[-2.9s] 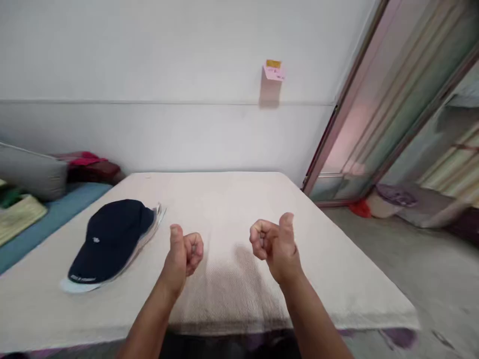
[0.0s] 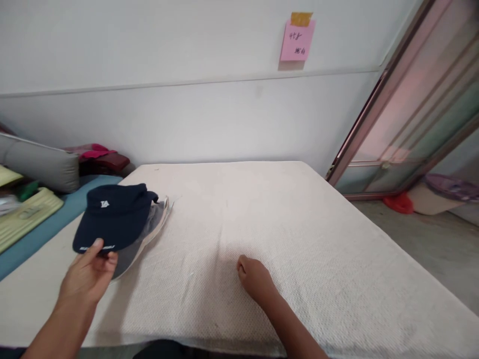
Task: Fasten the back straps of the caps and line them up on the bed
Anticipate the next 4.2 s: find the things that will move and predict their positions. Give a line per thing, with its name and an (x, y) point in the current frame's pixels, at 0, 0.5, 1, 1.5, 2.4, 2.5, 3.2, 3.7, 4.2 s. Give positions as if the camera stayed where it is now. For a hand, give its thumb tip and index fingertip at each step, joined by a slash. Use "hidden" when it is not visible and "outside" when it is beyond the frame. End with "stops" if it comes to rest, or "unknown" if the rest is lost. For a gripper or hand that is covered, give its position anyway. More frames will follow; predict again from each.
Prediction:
navy baseball cap: (114, 215) (242, 242) (232, 280) (239, 305) (241, 299) (240, 299) (240, 294) (242, 297) (242, 300)
left hand: (110, 244)/(101, 242) (229, 273)/(225, 262) (205, 251)/(210, 252) (225, 271)/(231, 269) (236, 254)/(236, 257) (236, 255)/(236, 255) (231, 252)/(231, 252) (232, 255)/(232, 254) (234, 258)/(233, 259)
right hand: (243, 266)/(241, 273) (268, 229)/(251, 228) (255, 280)/(242, 262) (265, 257)/(258, 249) (256, 240)/(252, 246) (255, 239)/(247, 246) (245, 251)/(248, 260) (246, 256)/(251, 264) (246, 255)/(249, 265)

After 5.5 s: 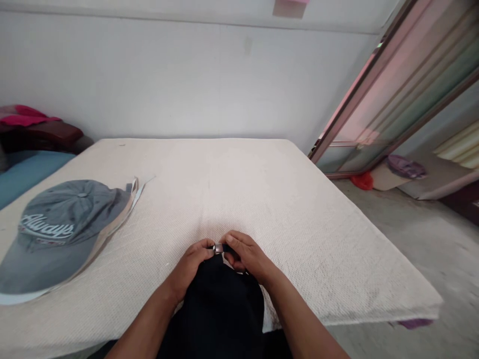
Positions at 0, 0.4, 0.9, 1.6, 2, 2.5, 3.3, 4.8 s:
navy baseball cap: (222, 304) (222, 303) (222, 308) (221, 309) (221, 311) (220, 312) (220, 313) (204, 306)
left hand: (216, 251)/(218, 251) (212, 246)/(214, 248) (219, 257)/(217, 257) (218, 256)/(222, 258) (217, 259)/(213, 261) (218, 255)/(217, 267) (218, 252)/(222, 265) (179, 253)/(185, 252)
right hand: (226, 237)/(226, 251) (229, 246)/(231, 255) (223, 253)/(219, 246) (226, 246)/(221, 251) (227, 255)/(223, 249) (221, 258)/(222, 255) (225, 253)/(223, 251) (233, 247)/(222, 254)

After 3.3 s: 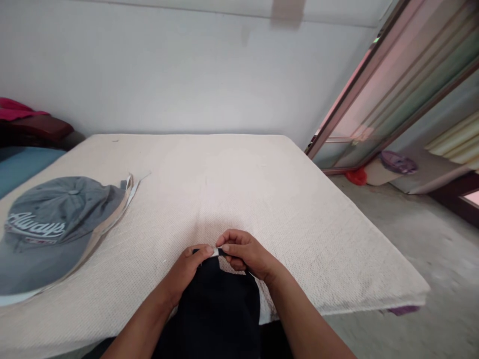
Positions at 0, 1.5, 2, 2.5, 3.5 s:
navy baseball cap: (219, 307) (200, 305) (232, 292) (214, 245) (244, 206)
left hand: (216, 248)/(220, 260) (176, 250)/(182, 249) (194, 256)/(205, 254) (180, 232)/(186, 219) (194, 226)/(204, 224)
right hand: (222, 249)/(221, 246) (231, 243)/(220, 249) (263, 233)/(261, 227) (256, 234)/(244, 238) (275, 225)/(273, 225)

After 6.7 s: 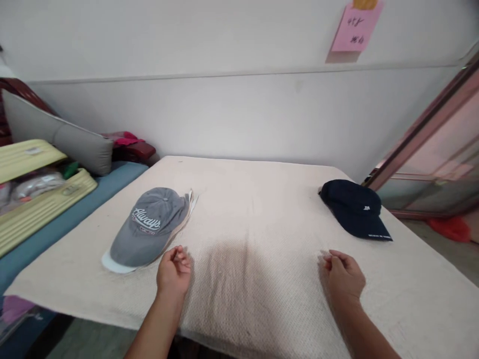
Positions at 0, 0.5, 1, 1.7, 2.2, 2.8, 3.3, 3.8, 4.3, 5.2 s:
gray "Always" baseball cap: (150, 223) (150, 223) (145, 220) (220, 242) (276, 293) (254, 312) (257, 326) (260, 328) (264, 333) (264, 335)
left hand: (180, 249)/(176, 249) (164, 247)/(165, 247) (154, 236)/(161, 231) (242, 272)/(244, 274) (253, 277)/(259, 275) (239, 280)/(245, 274) (248, 276)/(250, 267) (258, 260)/(260, 269) (266, 268)/(268, 274) (263, 269)/(266, 271)
right hand: (331, 257)/(330, 252) (315, 255)/(312, 252) (315, 255)/(314, 253) (276, 242)/(256, 247) (311, 279)/(297, 262) (299, 276)/(280, 269) (291, 268)/(287, 263) (286, 252)/(282, 256) (273, 262)/(277, 270) (273, 266)/(275, 274)

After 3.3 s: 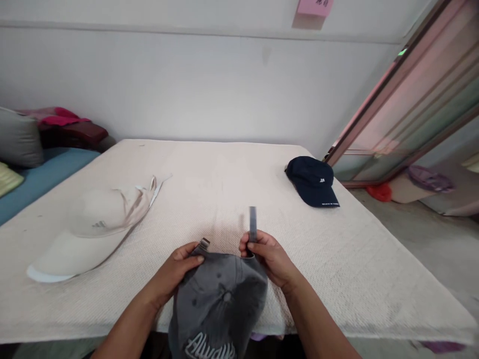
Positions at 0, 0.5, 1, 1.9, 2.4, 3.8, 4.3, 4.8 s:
gray "Always" baseball cap: (217, 304) (221, 305) (224, 309) (224, 311) (224, 310) (225, 314) stops
left hand: (206, 259)/(210, 250) (217, 242)/(219, 250) (225, 248)/(227, 254) (222, 250)/(226, 251) (222, 250)/(225, 251) (223, 251)/(225, 252) (225, 259)/(222, 265) (226, 259)/(226, 262)
right hand: (248, 245)/(245, 240) (245, 230)/(242, 234) (232, 242)/(236, 248) (232, 246)/(234, 253) (231, 249)/(234, 255) (228, 255)/(230, 262) (232, 258)/(231, 260) (228, 261)/(226, 257)

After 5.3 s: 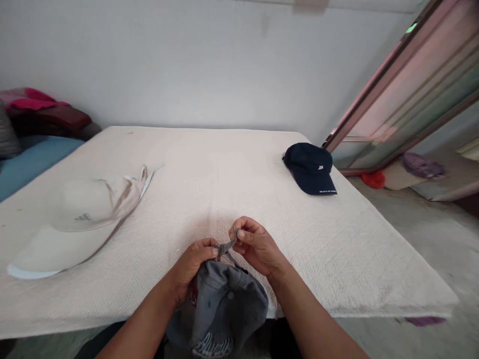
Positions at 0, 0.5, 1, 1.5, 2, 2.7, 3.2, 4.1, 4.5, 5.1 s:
left hand: (220, 251)/(220, 253) (223, 256)/(220, 256) (225, 252)/(224, 252) (228, 255)/(223, 255) (228, 253)/(225, 253) (227, 253)/(225, 254) (227, 255)/(225, 256) (227, 254)/(222, 259) (222, 258)/(219, 261) (223, 259)/(219, 263)
right hand: (237, 232)/(237, 231) (235, 241)/(235, 240) (235, 246)/(235, 240) (230, 253)/(230, 247) (232, 250)/(231, 248) (228, 250)/(226, 246) (226, 251)/(226, 249) (230, 253)/(227, 251) (227, 255)/(224, 252) (231, 267)/(225, 256)

